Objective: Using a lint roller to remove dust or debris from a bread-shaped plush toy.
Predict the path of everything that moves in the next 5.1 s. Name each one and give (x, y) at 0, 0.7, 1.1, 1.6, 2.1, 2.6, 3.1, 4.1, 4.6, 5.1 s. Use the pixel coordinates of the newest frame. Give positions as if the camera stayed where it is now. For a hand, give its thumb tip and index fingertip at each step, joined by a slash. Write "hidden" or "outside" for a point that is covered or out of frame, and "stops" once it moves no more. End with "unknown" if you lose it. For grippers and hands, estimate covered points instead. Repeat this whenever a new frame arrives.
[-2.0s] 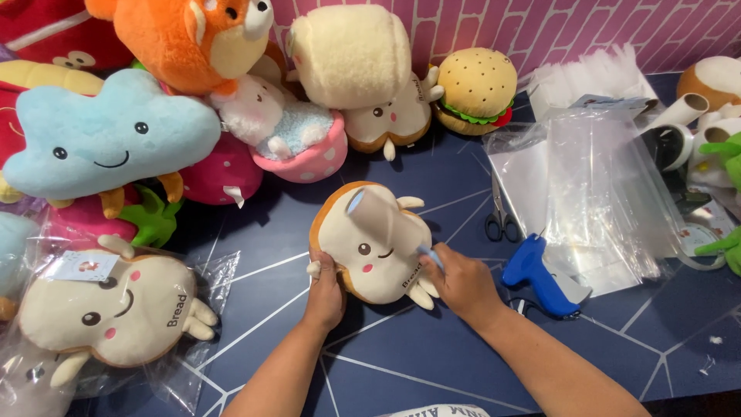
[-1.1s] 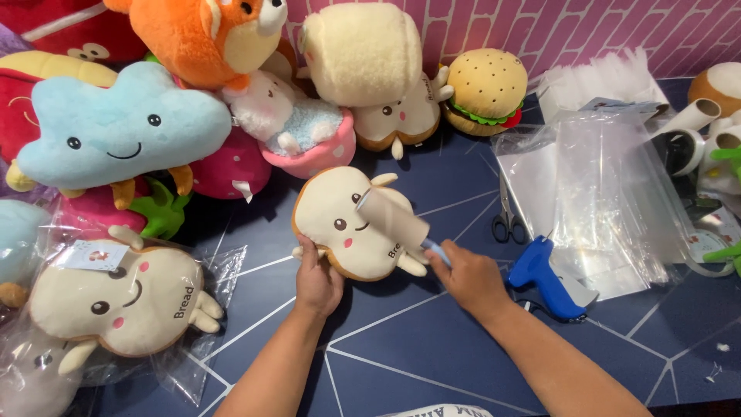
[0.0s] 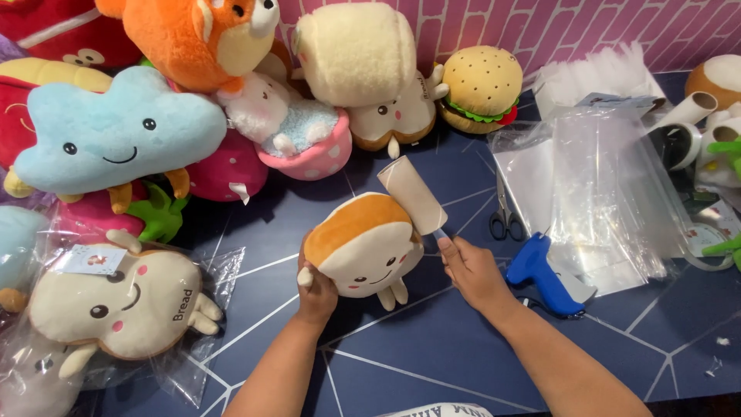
left hand: (307, 252)/(314, 223) (290, 266)/(293, 236) (314, 268)/(291, 230) (379, 279)/(325, 224) (377, 280)/(333, 226) (373, 280)/(329, 224) (366, 265)/(333, 224) (366, 260)/(341, 230) stops

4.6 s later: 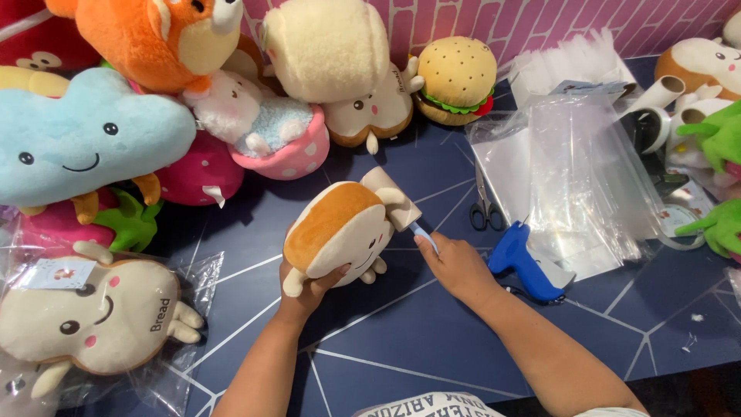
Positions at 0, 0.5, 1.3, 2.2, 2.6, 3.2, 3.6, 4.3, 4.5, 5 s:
bread-shaped plush toy: (338, 234) (336, 233) (328, 234) (336, 234) (332, 227) (345, 229) (319, 201) (326, 203) stops
lint roller with blue handle: (398, 207) (397, 207) (396, 215) (401, 206) (400, 207) (412, 186) (403, 212) (379, 252) (385, 245) (386, 240)
left hand: (349, 260)/(321, 228) (345, 260)/(320, 230) (324, 260)/(312, 238) (340, 256)/(323, 234) (313, 250)/(276, 218) (316, 265)/(288, 219) (312, 237)/(280, 220) (343, 249)/(311, 220) (349, 254)/(321, 222) (345, 249)/(319, 219)
right hand: (419, 235)/(434, 264) (415, 241)/(432, 265) (415, 243)/(430, 267) (422, 237)/(439, 264) (424, 234)/(433, 261) (431, 223)/(429, 248) (419, 237)/(412, 254) (402, 264)/(391, 279) (405, 259)/(395, 275) (407, 253)/(396, 270)

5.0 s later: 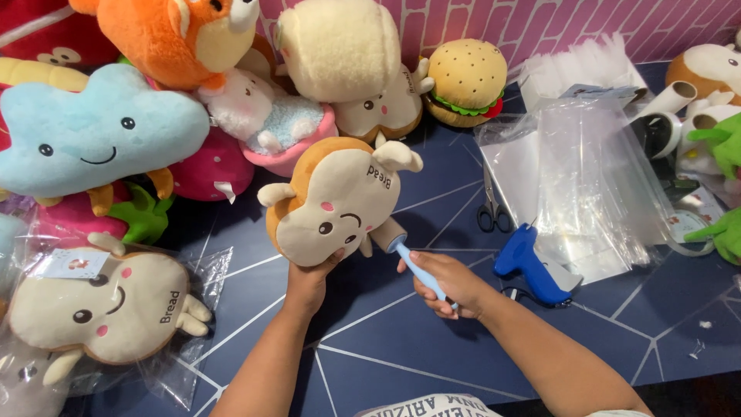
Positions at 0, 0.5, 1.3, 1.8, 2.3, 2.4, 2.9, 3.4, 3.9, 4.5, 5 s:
bread-shaped plush toy: (333, 200) (335, 202) (335, 204) (338, 205) (340, 206) (340, 206) (339, 204) (345, 208) (342, 202) (353, 211) (357, 214)
lint roller with blue handle: (393, 239) (396, 235) (404, 222) (400, 232) (401, 231) (410, 220) (422, 205) (389, 253) (451, 177) (412, 192) (410, 191)
left hand: (352, 246)/(326, 216) (352, 249)/(328, 220) (351, 250)/(329, 221) (353, 250)/(328, 223) (353, 254)/(330, 225) (352, 253)/(332, 227) (352, 249)/(325, 219) (354, 256)/(330, 225) (343, 239)/(307, 212) (348, 239)/(316, 219) (364, 259)/(312, 220)
right hand: (413, 252)/(402, 269) (415, 251)/(404, 267) (421, 241)/(411, 260) (417, 249)/(404, 266) (413, 239)/(422, 280) (423, 229)/(432, 273) (438, 230)/(420, 242) (405, 266)/(397, 283) (452, 223)/(433, 228) (429, 236)/(435, 226) (431, 237)/(438, 219)

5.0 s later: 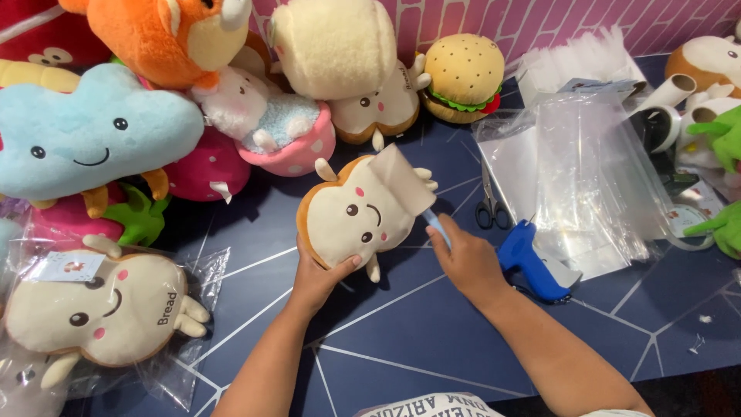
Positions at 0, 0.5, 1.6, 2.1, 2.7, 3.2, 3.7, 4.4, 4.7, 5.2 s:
lint roller with blue handle: (409, 189) (404, 195) (403, 203) (407, 204) (391, 220) (388, 214) (418, 184) (375, 234) (405, 200) (399, 203)
left hand: (363, 258)/(310, 219) (369, 264)/(312, 216) (319, 234)/(312, 232) (311, 232)/(299, 216) (311, 232)/(292, 219) (323, 242)/(284, 214) (342, 267)/(291, 213) (299, 250)/(282, 215) (312, 235)/(290, 211) (345, 268)/(293, 206)
right hand: (430, 235)/(437, 217) (426, 241)/(433, 218) (419, 250)/(431, 240) (419, 253)/(434, 245) (408, 266)/(421, 257) (409, 261)/(420, 250) (434, 232)/(441, 230) (406, 267)/(414, 255) (429, 241)/(441, 235) (427, 245)/(436, 232)

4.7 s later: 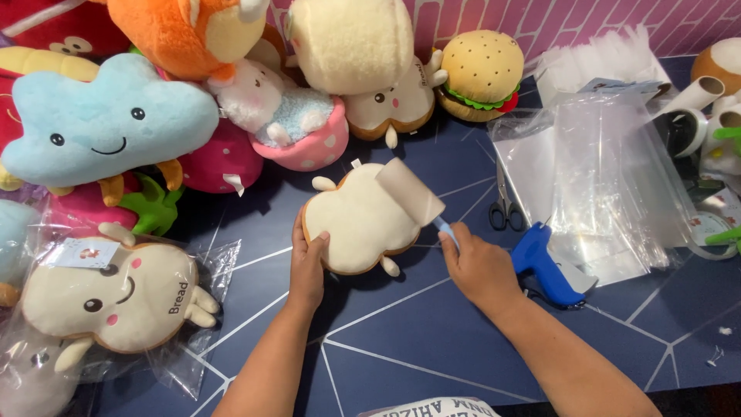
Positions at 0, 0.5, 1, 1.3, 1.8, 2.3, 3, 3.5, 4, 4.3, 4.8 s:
lint roller with blue handle: (417, 199) (411, 201) (402, 210) (377, 236) (390, 220) (385, 226) (367, 253) (421, 204) (421, 211) (414, 217) (395, 221)
left hand: (322, 231)/(301, 207) (354, 265)/(305, 202) (361, 269)/(312, 204) (360, 265)/(313, 206) (315, 239)/(319, 215) (308, 230)/(314, 216) (310, 225)/(306, 215) (305, 224)/(303, 215) (306, 225)/(304, 215) (309, 225)/(304, 214) (354, 253)/(305, 210)
right hand: (440, 242)/(452, 236) (438, 245)/(447, 233) (430, 253)/(438, 236) (408, 272)/(417, 251) (417, 260)/(426, 237) (417, 265)/(422, 244) (400, 289)/(411, 272) (435, 251)/(447, 254) (431, 261)/(444, 262) (426, 265)/(442, 262) (421, 266)/(433, 253)

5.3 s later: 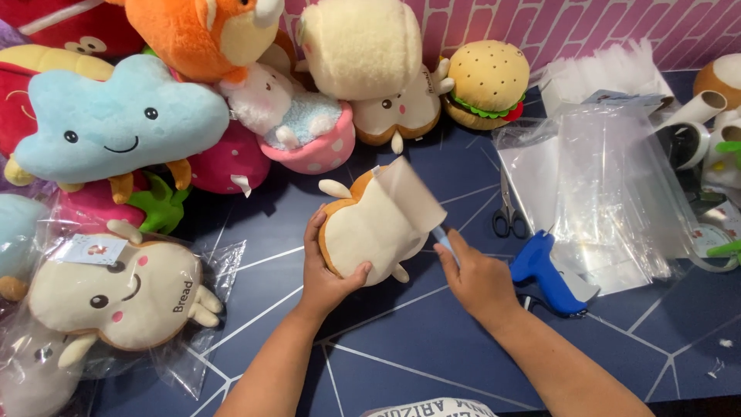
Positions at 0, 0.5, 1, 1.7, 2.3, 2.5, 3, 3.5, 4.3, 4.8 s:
lint roller with blue handle: (416, 203) (379, 243) (403, 211) (392, 228) (385, 236) (389, 231) (385, 241) (405, 216) (418, 207) (417, 209)
left hand: (371, 267)/(322, 213) (380, 279)/(326, 212) (356, 254)/(319, 208) (320, 229)/(308, 209) (320, 230)/(308, 209) (320, 230)/(307, 209) (334, 233)/(304, 209) (349, 246)/(310, 210) (357, 259)/(314, 208) (360, 264)/(323, 210)
right hand: (437, 255)/(446, 235) (419, 277)/(418, 252) (429, 261)/(438, 238) (421, 272)/(430, 255) (418, 275)/(424, 258) (419, 269)/(426, 254) (416, 271)/(420, 252) (432, 252)/(438, 236) (443, 246)/(448, 230) (441, 246)/(444, 232)

